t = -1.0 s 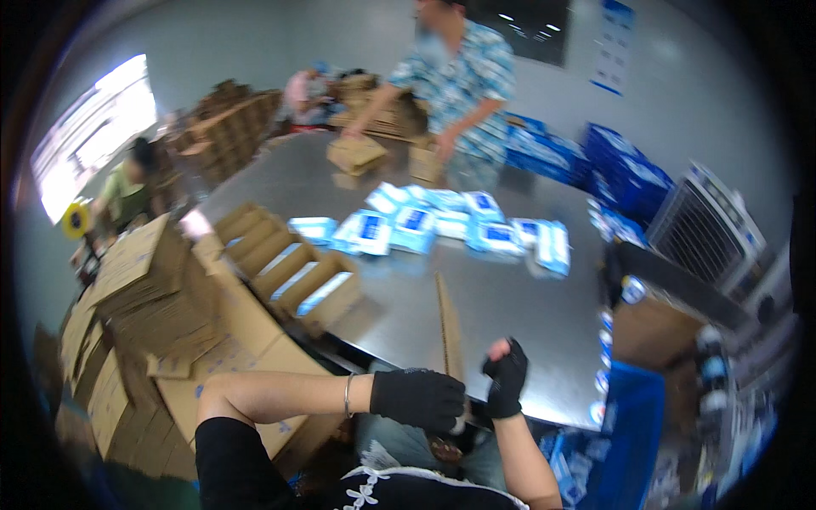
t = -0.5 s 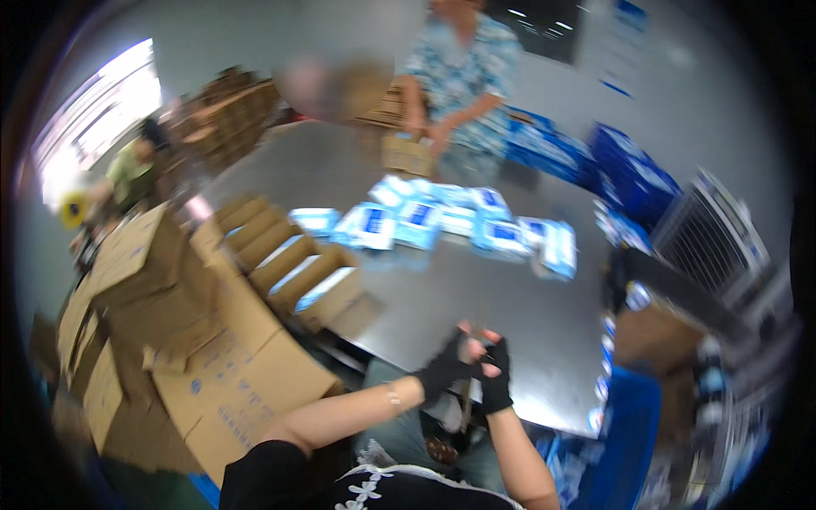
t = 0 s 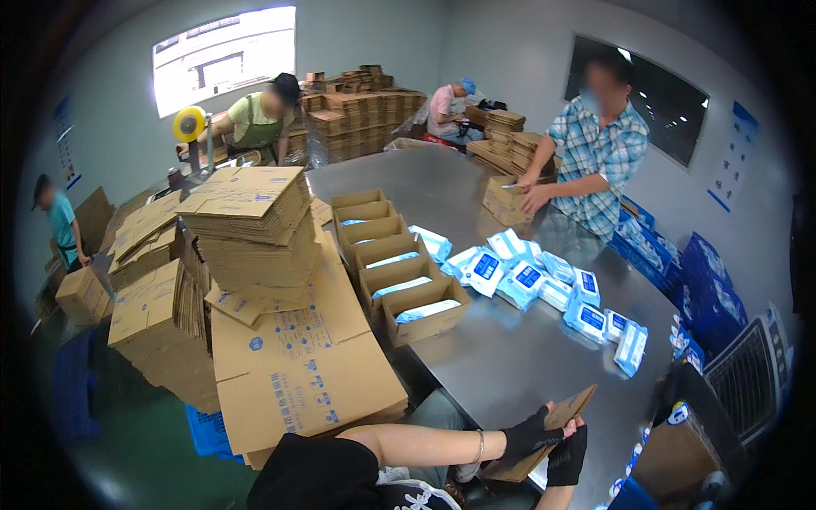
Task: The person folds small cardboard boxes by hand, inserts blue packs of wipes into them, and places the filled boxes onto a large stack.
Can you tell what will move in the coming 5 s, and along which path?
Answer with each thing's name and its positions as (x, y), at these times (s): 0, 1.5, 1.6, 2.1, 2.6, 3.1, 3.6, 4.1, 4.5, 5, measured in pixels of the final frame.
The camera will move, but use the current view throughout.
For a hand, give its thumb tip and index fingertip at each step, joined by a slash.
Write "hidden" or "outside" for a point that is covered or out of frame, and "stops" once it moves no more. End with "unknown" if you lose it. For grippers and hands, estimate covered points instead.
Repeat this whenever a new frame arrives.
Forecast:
small brown cardboard box: (542, 433) (535, 414) (536, 412) (532, 419) (552, 410) (524, 372) (514, 386) (532, 414) (528, 415) (528, 423)
blue pack of wipes: (631, 347) (631, 347) (631, 347) (631, 347) (631, 347) (631, 347) (619, 351) (566, 443) (569, 451) (559, 405)
left hand: (574, 431)/(579, 417) (516, 389)/(527, 382) (524, 396)/(536, 384) (534, 407)/(542, 400) (541, 394)/(547, 389) (501, 356)/(501, 343) (492, 355)/(495, 347) (523, 373)/(530, 366) (519, 375)/(526, 366) (535, 384)/(536, 377)
right hand: (575, 422)/(572, 411) (574, 400)/(603, 406) (548, 408)/(571, 420) (548, 401)/(565, 400) (568, 427)/(564, 428) (519, 387)/(528, 376) (602, 361)/(627, 347) (553, 440)/(582, 414) (565, 458)/(579, 451) (554, 427)/(581, 398)

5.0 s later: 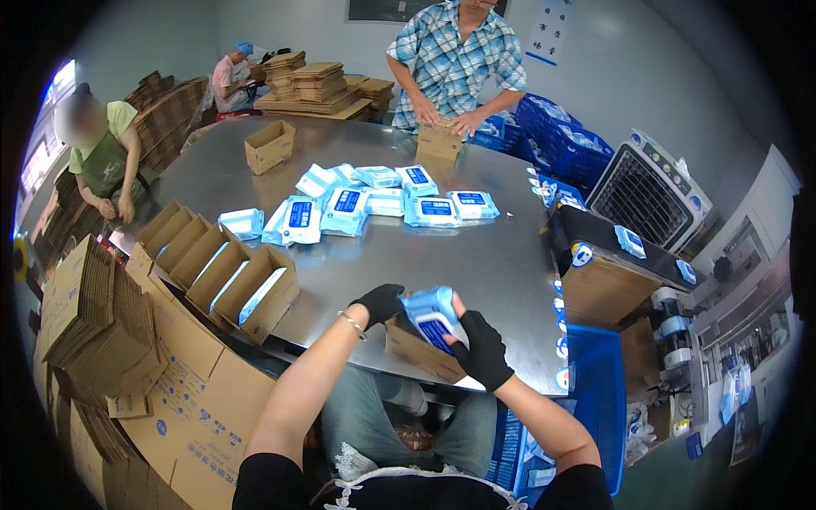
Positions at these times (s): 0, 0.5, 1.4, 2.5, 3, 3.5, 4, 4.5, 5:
small brown cardboard box: (423, 344) (341, 321) (237, 280) (249, 285) stops
blue pack of wipes: (435, 319) (333, 316) (231, 272) (226, 286) stops
small brown cardboard box: (64, 295) (64, 295) (67, 286) (435, 300) (458, 338) (464, 327) (454, 331) (456, 338) (446, 334)
left hand: (406, 304)/(404, 295) (309, 331)/(304, 326) (88, 309)/(93, 299) (425, 306)/(426, 267) (453, 318)/(447, 315) (437, 310)/(440, 297) (445, 311)/(442, 292) (453, 322)/(453, 303) (448, 334)/(457, 307)
right hand: (449, 338)/(457, 298) (368, 338)/(360, 311) (254, 250)/(252, 232) (474, 331)/(518, 313) (461, 328)/(458, 307) (484, 318)/(495, 298) (473, 305)/(475, 300) (472, 293)/(481, 283) (450, 330)/(461, 318)

